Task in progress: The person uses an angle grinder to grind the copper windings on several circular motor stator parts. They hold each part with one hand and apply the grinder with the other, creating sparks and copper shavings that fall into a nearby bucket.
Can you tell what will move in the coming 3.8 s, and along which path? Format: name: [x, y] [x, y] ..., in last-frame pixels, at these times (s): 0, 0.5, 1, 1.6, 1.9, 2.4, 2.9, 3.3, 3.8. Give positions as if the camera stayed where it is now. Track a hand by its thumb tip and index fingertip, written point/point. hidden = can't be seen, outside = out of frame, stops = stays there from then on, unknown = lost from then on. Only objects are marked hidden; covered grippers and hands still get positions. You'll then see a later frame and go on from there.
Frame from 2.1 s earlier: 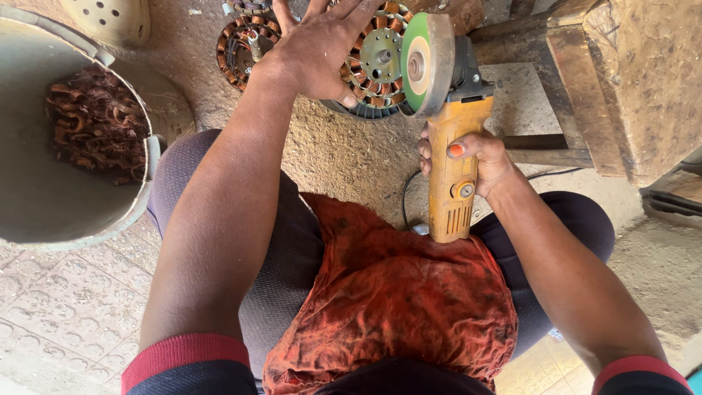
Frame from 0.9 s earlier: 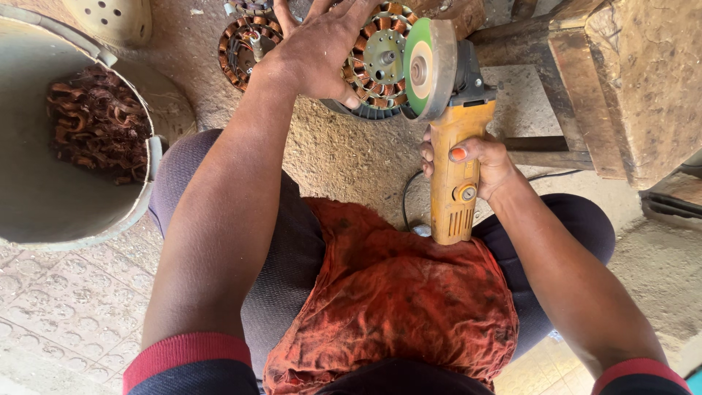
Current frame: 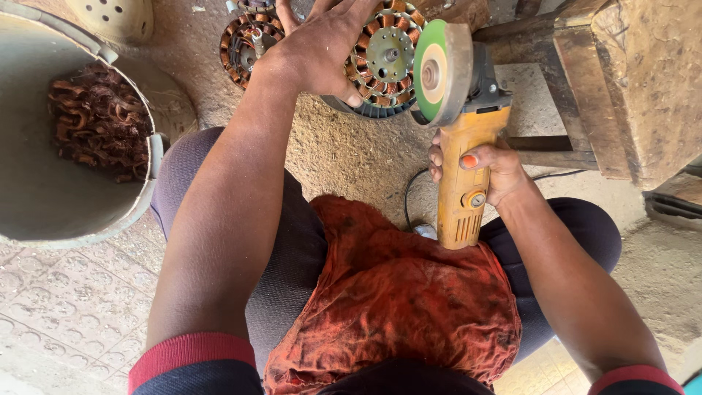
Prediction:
yellow angle grinder with green disc: [466, 132] [464, 135] [462, 142] [458, 141] [458, 143] [479, 134] [479, 126] [472, 124] [467, 124]
left hand: [351, 106]/outside [352, 107]/outside [354, 107]/outside [352, 107]/outside [352, 107]/outside [352, 105]/outside [365, 108]/outside [365, 110]/outside [358, 113]/[384, 1]
right hand: [470, 162]/[440, 138] [470, 165]/[438, 143] [467, 170]/[437, 146] [462, 170]/[435, 146] [462, 171]/[433, 148] [484, 169]/[449, 143] [482, 158]/[448, 134] [478, 157]/[443, 136] [472, 155]/[438, 135]

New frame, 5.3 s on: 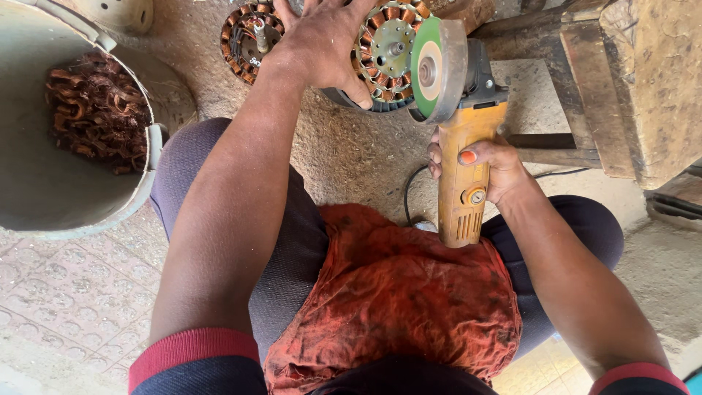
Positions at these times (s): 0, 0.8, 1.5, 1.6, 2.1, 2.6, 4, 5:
yellow angle grinder with green disc: [465, 128] [462, 130] [461, 133] [461, 131] [460, 138] [457, 149] [463, 131] [463, 127]
right hand: [470, 157]/[442, 133] [466, 157]/[438, 138] [465, 159]/[435, 140] [463, 159]/[436, 140] [463, 166]/[435, 145] [462, 177]/[434, 154] [467, 158]/[438, 137] [467, 156]/[436, 136]

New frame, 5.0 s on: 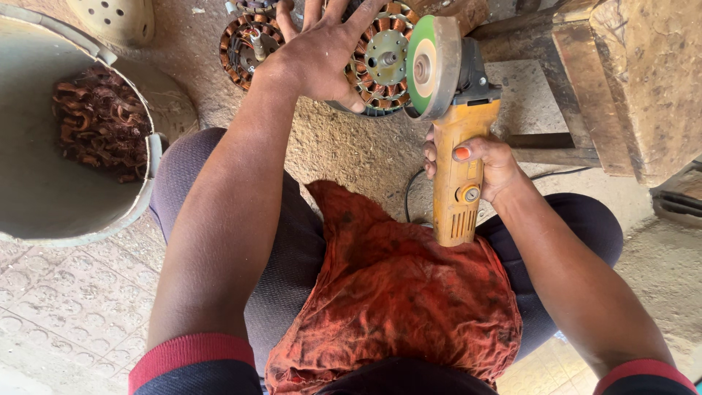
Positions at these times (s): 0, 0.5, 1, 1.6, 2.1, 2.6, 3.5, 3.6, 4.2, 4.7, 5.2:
yellow angle grinder with green disc: [460, 126] [458, 128] [456, 131] [461, 140] [460, 143] [471, 140] [466, 133] [466, 132] [464, 128] stops
right hand: [464, 155]/[434, 136] [462, 156]/[432, 138] [459, 159]/[432, 139] [465, 167]/[435, 148] [465, 171]/[435, 152] [474, 172]/[444, 148] [470, 163]/[441, 140] [470, 162]/[439, 140] [468, 160]/[438, 140] stops

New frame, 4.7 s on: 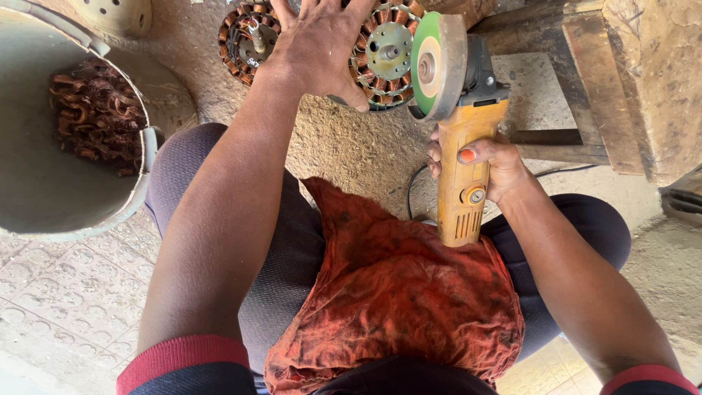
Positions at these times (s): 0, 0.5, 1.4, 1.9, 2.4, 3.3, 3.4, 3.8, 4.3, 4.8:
yellow angle grinder with green disc: [465, 125] [465, 123] [461, 131] [461, 140] [460, 143] [474, 130] [475, 132] [466, 137] [463, 131] [460, 131]
right hand: [469, 157]/[439, 134] [467, 154]/[439, 133] [465, 160]/[436, 138] [464, 170]/[435, 148] [464, 172]/[435, 151] [479, 166]/[447, 140] [478, 166]/[446, 141] [469, 167]/[440, 139] [467, 162]/[435, 141] [464, 161]/[435, 140]

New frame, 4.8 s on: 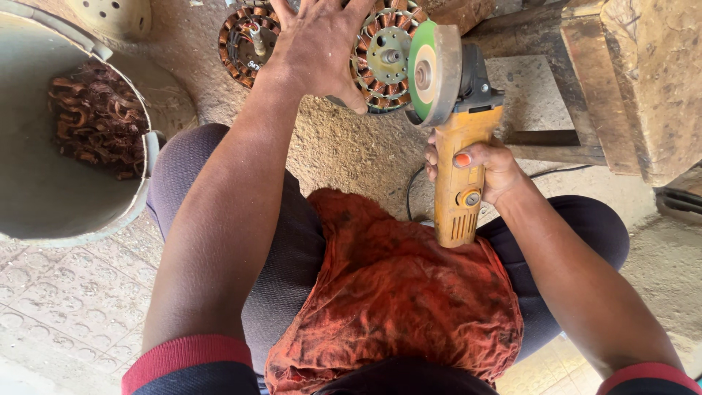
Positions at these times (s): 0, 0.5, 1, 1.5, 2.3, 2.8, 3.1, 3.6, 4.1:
yellow angle grinder with green disc: [461, 131] [458, 136] [456, 140] [457, 147] [466, 149] [467, 139] [464, 138] [460, 137] [458, 135]
left hand: [355, 111]/outside [354, 109]/outside [352, 109]/outside [355, 108]/outside [346, 104]/outside [342, 104]/outside [347, 108]/outside stops
right hand: [465, 161]/[435, 139] [461, 163]/[433, 142] [460, 166]/[432, 144] [463, 173]/[433, 151] [469, 181]/[436, 157] [470, 169]/[440, 145] [468, 168]/[437, 145] [464, 166]/[434, 144] [462, 162]/[433, 140]

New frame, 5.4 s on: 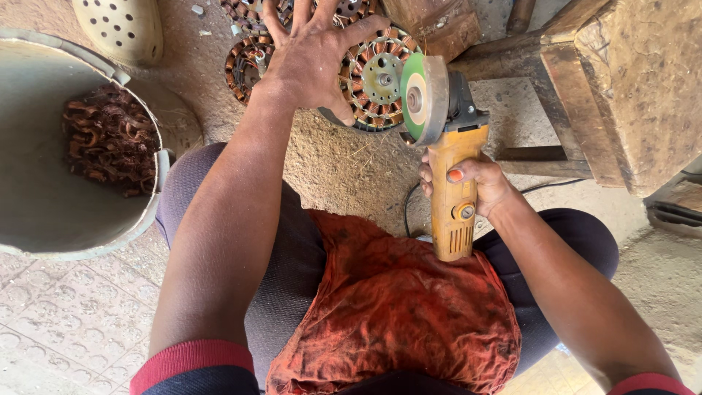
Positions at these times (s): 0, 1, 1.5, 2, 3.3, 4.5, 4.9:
yellow angle grinder with green disc: [451, 151] [453, 161] [456, 163] [456, 166] [457, 150] [449, 151] [452, 160]
right hand: [457, 176]/[428, 158] [461, 186]/[431, 167] [462, 188]/[431, 168] [461, 193]/[431, 172] [461, 177]/[431, 157] [454, 175]/[427, 157] [457, 185]/[429, 164]

